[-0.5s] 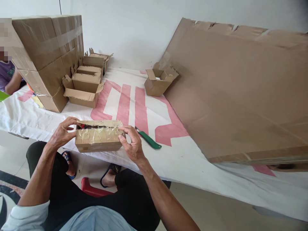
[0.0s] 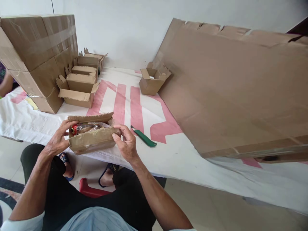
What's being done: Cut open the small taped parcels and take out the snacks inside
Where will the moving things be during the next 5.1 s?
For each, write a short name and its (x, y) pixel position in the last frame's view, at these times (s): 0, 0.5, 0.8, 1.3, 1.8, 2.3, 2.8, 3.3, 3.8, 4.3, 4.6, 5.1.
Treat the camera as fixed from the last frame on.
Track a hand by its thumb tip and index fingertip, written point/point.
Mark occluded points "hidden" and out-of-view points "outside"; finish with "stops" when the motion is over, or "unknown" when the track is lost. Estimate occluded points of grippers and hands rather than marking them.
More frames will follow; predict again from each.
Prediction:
small taped cardboard box: (93, 135) (92, 136) (92, 136) (91, 132) (91, 132) (92, 131) (94, 127) stops
left hand: (79, 138)/(80, 125) (79, 137)/(79, 126) (78, 133)/(77, 122) (78, 129)/(76, 119) (78, 130)/(75, 118) (79, 129)/(76, 119) (103, 133)/(106, 133) (109, 131)/(110, 133) (108, 132)/(108, 138) (104, 132)/(106, 137) (104, 133)/(107, 136) (101, 130)/(104, 128)
right hand: (113, 135)/(112, 129) (115, 138)/(114, 133) (113, 147)/(108, 142) (115, 134)/(113, 134) (114, 126)/(112, 129) (113, 126)/(116, 129) (112, 126)/(116, 129) (111, 127)/(116, 130) (114, 127)/(117, 130) (114, 135)/(112, 139) (113, 132)/(120, 140) (113, 131)/(112, 132)

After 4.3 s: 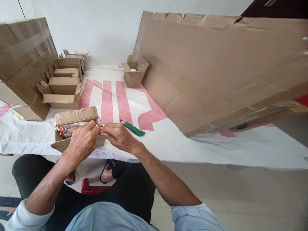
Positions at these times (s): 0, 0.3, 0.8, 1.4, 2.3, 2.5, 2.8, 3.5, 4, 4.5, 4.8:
small taped cardboard box: (78, 130) (79, 129) (80, 131) (81, 134) (82, 138) (83, 139) (83, 140) (83, 138) (82, 136) (80, 141) (78, 143)
red and clear bag of rice crackers: (71, 130) (71, 130) (71, 130) (71, 130) (71, 130) (71, 130) (71, 130) (71, 130) (77, 136) (76, 139) (73, 142)
left hand: (91, 133)/(94, 137) (92, 133)/(95, 136) (88, 131)/(92, 128) (67, 148)/(69, 149) (72, 147)/(66, 123) (72, 148)/(66, 124) (73, 149)/(66, 124) (72, 153)/(65, 124) (72, 150)/(65, 123) (72, 150)/(64, 121) (71, 151)/(62, 122)
right hand: (100, 133)/(99, 138) (98, 131)/(107, 137) (98, 130)/(99, 131) (99, 140)/(100, 146) (100, 149)/(98, 148) (102, 133)/(98, 134) (95, 129)/(95, 133) (96, 138)/(100, 134) (94, 135)/(95, 130) (91, 132)/(92, 131) (89, 130)/(89, 130)

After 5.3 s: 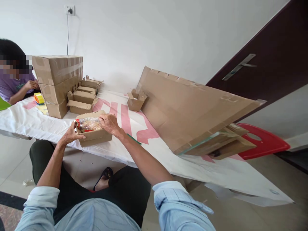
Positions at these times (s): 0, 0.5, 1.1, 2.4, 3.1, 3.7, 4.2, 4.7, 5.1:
small taped cardboard box: (94, 132) (95, 134) (101, 134) stops
red and clear bag of rice crackers: (90, 124) (94, 117) (100, 107) (89, 111) (98, 133) (97, 113) (98, 104) (97, 106) (97, 109)
left hand: (87, 137)/(82, 120) (85, 136)/(84, 119) (82, 118)/(74, 101) (80, 111)/(75, 115) (97, 115)/(93, 110) (92, 121)/(88, 112) (91, 114)/(87, 101) (90, 115)/(86, 102) (90, 116)/(86, 106)
right hand: (100, 118)/(98, 122) (104, 104)/(101, 108) (109, 93)/(107, 97) (107, 103)/(108, 99) (102, 128)/(102, 127) (104, 111)/(104, 117) (107, 107)/(104, 109) (105, 108)/(103, 112) (104, 110)/(105, 116)

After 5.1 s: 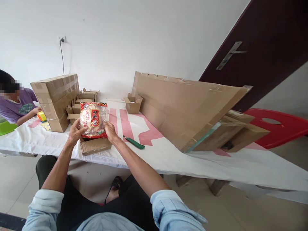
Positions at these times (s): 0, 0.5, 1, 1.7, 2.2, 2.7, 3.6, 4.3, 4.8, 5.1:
small taped cardboard box: (95, 144) (95, 144) (95, 144) (100, 136) (103, 136) (102, 139) stops
red and clear bag of rice crackers: (93, 120) (94, 120) (93, 108) (59, 101) (78, 122) (81, 124) (82, 121) (82, 117) (81, 120) (81, 120)
left hand: (89, 127)/(84, 118) (90, 129)/(87, 122) (87, 118)/(83, 117) (63, 115)/(54, 112) (72, 121)/(69, 120) (74, 121)/(74, 116) (85, 128)/(84, 119) (86, 124)/(86, 115) (85, 126)/(83, 117) (84, 126)/(83, 119)
right hand: (101, 119)/(103, 125) (103, 120)/(105, 125) (107, 111)/(104, 117) (103, 145)/(106, 144) (115, 126)/(109, 132) (111, 131)/(111, 139) stops

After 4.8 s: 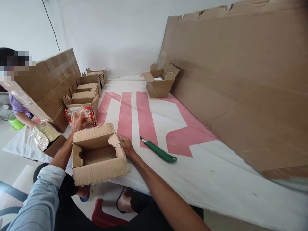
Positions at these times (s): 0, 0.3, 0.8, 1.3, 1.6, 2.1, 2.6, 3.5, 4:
small taped cardboard box: (99, 155) (98, 154) (98, 154) (98, 155) (99, 155) (110, 148) (112, 133) (109, 136) (109, 135)
right hand: (116, 135)/(117, 143) (116, 135)/(118, 143) (117, 134)/(114, 141) (117, 139)/(111, 141) (117, 140)/(115, 143) (129, 129)/(130, 135) (137, 121)/(135, 128) (132, 127)/(125, 135) (132, 127)/(124, 135)

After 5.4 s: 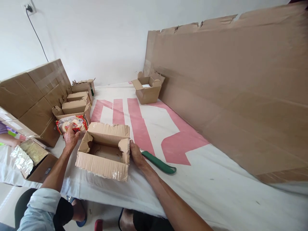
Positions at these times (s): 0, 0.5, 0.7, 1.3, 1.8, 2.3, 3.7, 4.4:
small taped cardboard box: (105, 151) (105, 151) (105, 152) (105, 150) (104, 149) (107, 149) (67, 128) (67, 127)
red and clear bag of rice crackers: hidden (75, 120) (77, 117) (75, 117) (74, 118) (87, 120) stops
right hand: (129, 139)/(123, 149) (129, 140)/(122, 149) (130, 140)/(122, 150) (130, 140)/(121, 149) (130, 140)/(120, 148) (130, 140)/(120, 147) (116, 150)/(114, 152) (116, 150)/(114, 151)

